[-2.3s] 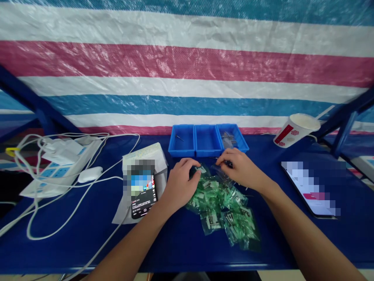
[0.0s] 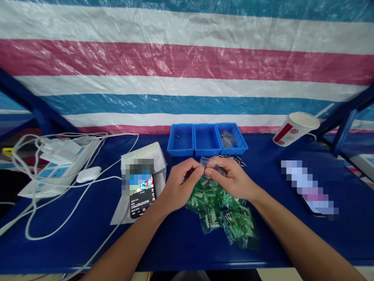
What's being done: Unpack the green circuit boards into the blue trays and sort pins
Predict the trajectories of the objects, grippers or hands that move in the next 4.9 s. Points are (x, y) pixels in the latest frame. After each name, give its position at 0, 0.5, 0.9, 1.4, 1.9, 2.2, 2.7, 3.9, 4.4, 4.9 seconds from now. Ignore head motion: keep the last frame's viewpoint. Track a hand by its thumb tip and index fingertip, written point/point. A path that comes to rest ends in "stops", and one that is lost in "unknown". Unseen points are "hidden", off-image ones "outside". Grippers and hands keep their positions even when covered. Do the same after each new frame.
small clear plastic bag: (207, 163) (242, 137) (228, 139) (228, 139) (228, 139) (228, 139) (228, 139) (228, 139) hidden hidden
small clear plastic bag: hidden hidden hidden hidden (220, 172) (219, 172) (204, 167) (208, 166) (234, 144) (233, 137)
left hand: (203, 168)/(199, 180) (207, 173)/(210, 168) (209, 175)/(212, 175) (198, 175)/(206, 172) (197, 178)/(206, 174) (197, 178)/(206, 174) (204, 170)/(204, 174) (205, 171)/(203, 182) (197, 163)/(196, 173) (197, 164)/(195, 173)
right hand: (205, 171)/(211, 178) (245, 137)/(243, 147) (232, 145)/(237, 141) (229, 152)/(228, 150) (220, 180)/(217, 168) (224, 172)/(220, 173) (207, 168)/(202, 168) (207, 172)/(214, 181) (235, 143)/(239, 156) (236, 139)/(236, 144)

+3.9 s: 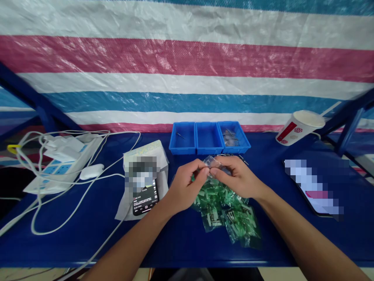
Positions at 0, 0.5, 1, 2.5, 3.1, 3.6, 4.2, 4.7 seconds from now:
small clear plastic bag: (211, 164) (238, 142) (236, 136) (230, 138) stops
left hand: (207, 169)/(205, 180) (199, 161)/(198, 171) (199, 162)/(197, 171) (203, 165)/(201, 175) (205, 166)/(203, 175) stops
right hand: (210, 170)/(216, 179) (238, 141)/(242, 155) (238, 137)/(239, 143) (225, 147)/(226, 149) (222, 168)/(224, 168) (221, 172)/(219, 171) (220, 171)/(218, 173) (223, 168)/(215, 168)

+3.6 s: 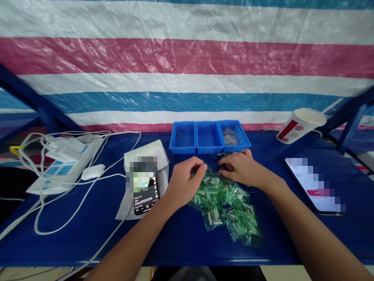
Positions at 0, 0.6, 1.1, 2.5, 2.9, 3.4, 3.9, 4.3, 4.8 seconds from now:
small clear plastic bag: hidden (221, 169) (217, 167) (207, 160) (208, 161) (206, 159) (205, 158) (222, 145) (242, 130)
left hand: (205, 166)/(204, 174) (204, 166)/(204, 173) (204, 165)/(204, 171) (206, 163)/(200, 172) (204, 162)/(203, 166) (204, 163)/(202, 174) (205, 164)/(201, 173) (194, 153)/(197, 162) (197, 156)/(197, 164)
right hand: (222, 170)/(220, 170) (221, 170)/(219, 171) (223, 166)/(215, 167) (206, 166)/(211, 173) (207, 167)/(213, 174) (207, 163)/(211, 173) (207, 164)/(212, 175) (224, 147)/(227, 160) (246, 131)/(246, 134)

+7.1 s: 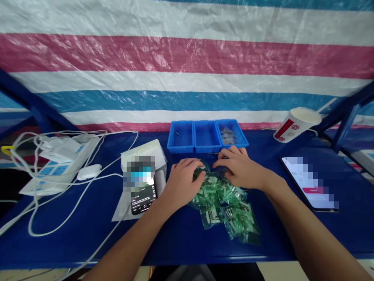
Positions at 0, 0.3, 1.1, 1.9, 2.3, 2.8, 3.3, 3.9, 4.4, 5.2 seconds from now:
small clear plastic bag: hidden (220, 171) (206, 167) (202, 160) (203, 160) (208, 160) stops
left hand: (203, 171)/(204, 169) (203, 172)/(204, 169) (208, 171)/(208, 169) (204, 165)/(205, 169) (204, 165)/(205, 170) (208, 169)/(203, 180) (203, 164)/(200, 175) (204, 165)/(202, 178) stops
right hand: (230, 171)/(215, 170) (229, 172)/(222, 173) (211, 167)/(208, 166) (208, 163)/(207, 163) (208, 163)/(207, 164) (207, 163)/(214, 172) (208, 163)/(216, 174) stops

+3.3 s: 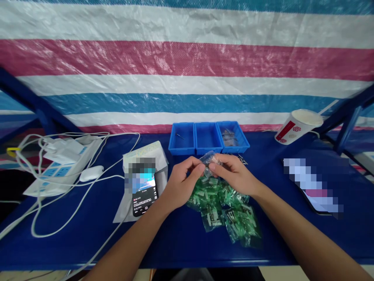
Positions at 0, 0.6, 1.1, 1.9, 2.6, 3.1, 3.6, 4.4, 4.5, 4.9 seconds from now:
small clear plastic bag: (208, 160) (208, 160) (208, 164) (208, 162) (209, 161) (228, 140) (229, 138) stops
right hand: (209, 165)/(217, 176) (209, 166)/(217, 177) (209, 169)/(215, 177) (209, 168)/(215, 177) (211, 165)/(211, 170) (229, 142)/(231, 131) (225, 143)/(225, 137) (223, 146)/(223, 143) (223, 146)/(223, 144) (223, 146)/(225, 147)

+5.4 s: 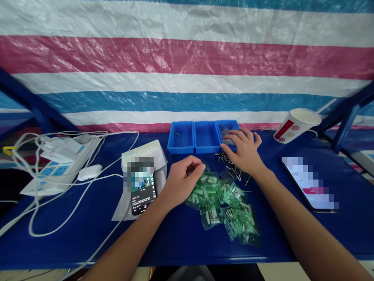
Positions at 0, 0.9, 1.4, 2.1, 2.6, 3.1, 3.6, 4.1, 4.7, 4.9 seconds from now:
small clear plastic bag: hidden hidden (226, 174) (226, 174) (226, 174) (224, 171) (215, 171) (206, 164) (206, 160) (206, 157)
left hand: (203, 164)/(202, 171) (200, 172)/(200, 168) (201, 172)/(201, 169) (200, 172)/(202, 168) (197, 169)/(200, 168) (199, 170)/(201, 168) (210, 176)/(209, 170) (205, 169)/(206, 174) (205, 166)/(206, 175) (204, 166)/(204, 176)
right hand: (223, 144)/(224, 141) (206, 186)/(206, 178) (229, 162)/(225, 163) (224, 171)/(220, 171) (232, 175)/(216, 172) (229, 170)/(228, 173) (219, 165)/(217, 166) (208, 164)/(209, 166) (211, 162)/(215, 171) (212, 160)/(215, 170)

